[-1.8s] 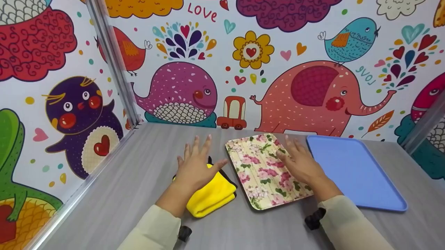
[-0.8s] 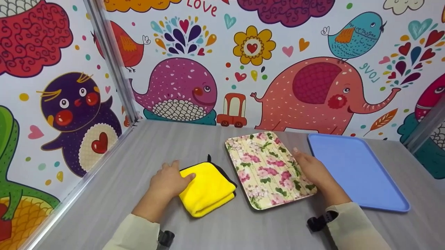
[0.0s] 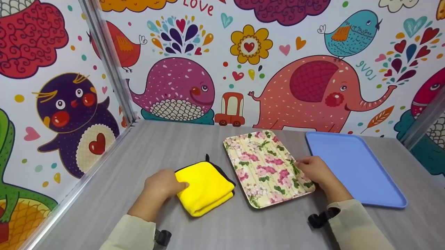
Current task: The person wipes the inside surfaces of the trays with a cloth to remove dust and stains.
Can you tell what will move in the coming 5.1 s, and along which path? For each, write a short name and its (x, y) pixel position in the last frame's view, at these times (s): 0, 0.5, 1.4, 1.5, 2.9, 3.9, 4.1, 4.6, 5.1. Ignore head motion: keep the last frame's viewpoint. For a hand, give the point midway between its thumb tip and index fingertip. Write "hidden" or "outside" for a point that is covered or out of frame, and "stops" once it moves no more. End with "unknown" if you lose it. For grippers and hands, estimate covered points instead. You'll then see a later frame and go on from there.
yellow cloth with black trim: (204, 188) (204, 187) (204, 183) (204, 182) (202, 172) (203, 133) (207, 127) (219, 125) (216, 128)
floral tray: (267, 168) (267, 168) (267, 168) (266, 168) (263, 155) (255, 158) (254, 159) stops
left hand: (180, 187) (182, 185) (184, 177) (184, 176) (192, 163) (201, 127) (208, 122) (220, 132) (223, 137)
right hand: (295, 167) (296, 174) (295, 174) (295, 174) (292, 163) (285, 164) (283, 164) stops

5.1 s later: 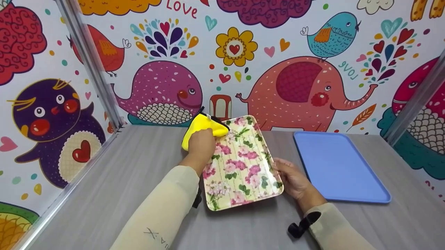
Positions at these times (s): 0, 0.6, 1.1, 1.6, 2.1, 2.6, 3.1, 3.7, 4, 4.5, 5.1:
yellow cloth with black trim: (204, 131) (204, 131) (206, 131) (211, 130) (223, 129) (232, 130) (239, 131) (238, 133) (237, 134) (231, 135) (222, 134)
floral tray: (239, 162) (238, 163) (239, 163) (238, 165) (235, 169) (235, 170) (236, 169) stops
left hand: (212, 140) (215, 139) (219, 138) (226, 137) (237, 136) (244, 140) (250, 143) (250, 148) (247, 151) (239, 151) (228, 149)

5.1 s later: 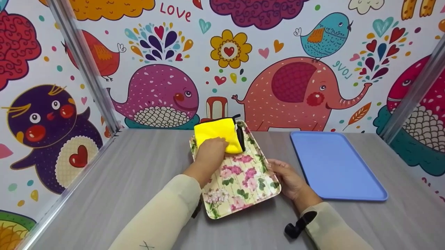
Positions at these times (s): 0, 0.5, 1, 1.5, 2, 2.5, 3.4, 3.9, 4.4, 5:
yellow cloth with black trim: (218, 136) (208, 138) (203, 138) (203, 139) (205, 142) (209, 141) (223, 138) (231, 139) (238, 142) (238, 143)
floral tray: (234, 169) (235, 167) (235, 166) (236, 166) (236, 165) (235, 163) stops
left hand: (225, 150) (216, 152) (210, 153) (211, 154) (215, 156) (220, 153) (235, 149) (241, 152) (248, 154) (249, 160)

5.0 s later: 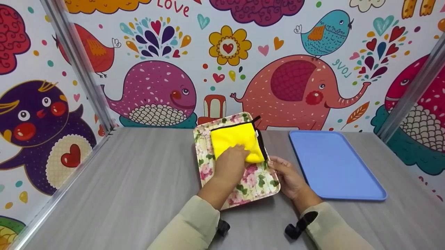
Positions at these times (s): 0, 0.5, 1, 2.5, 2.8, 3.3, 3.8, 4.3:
yellow cloth with black trim: (237, 142) (236, 143) (231, 141) (220, 141) (218, 141) (213, 141) (210, 142) (214, 141)
left hand: (249, 160) (244, 158) (238, 156) (227, 156) (226, 156) (221, 158) (221, 158) (227, 154)

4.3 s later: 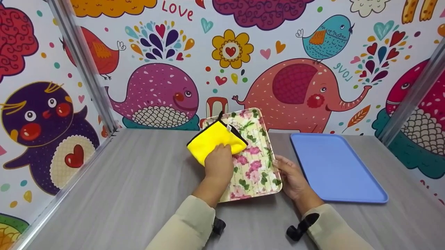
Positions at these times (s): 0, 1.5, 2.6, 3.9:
yellow cloth with black trim: (216, 142) (237, 145) (239, 146) (218, 142)
left hand: (229, 156) (249, 160) (247, 162) (229, 160)

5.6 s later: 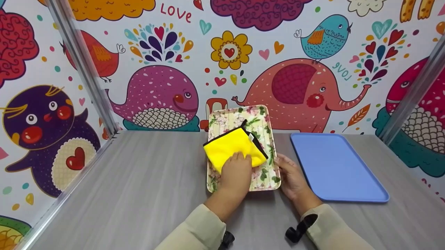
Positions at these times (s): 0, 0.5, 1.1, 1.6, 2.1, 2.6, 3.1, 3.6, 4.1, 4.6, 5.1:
yellow cloth with black trim: (235, 150) (245, 154) (249, 158) (248, 160) (239, 157) (228, 152) (220, 150) (223, 153) (235, 159) (247, 163) (248, 166)
left hand: (248, 165) (256, 169) (260, 173) (255, 179) (244, 174) (236, 170) (230, 169) (236, 171) (249, 176) (259, 184) (257, 187)

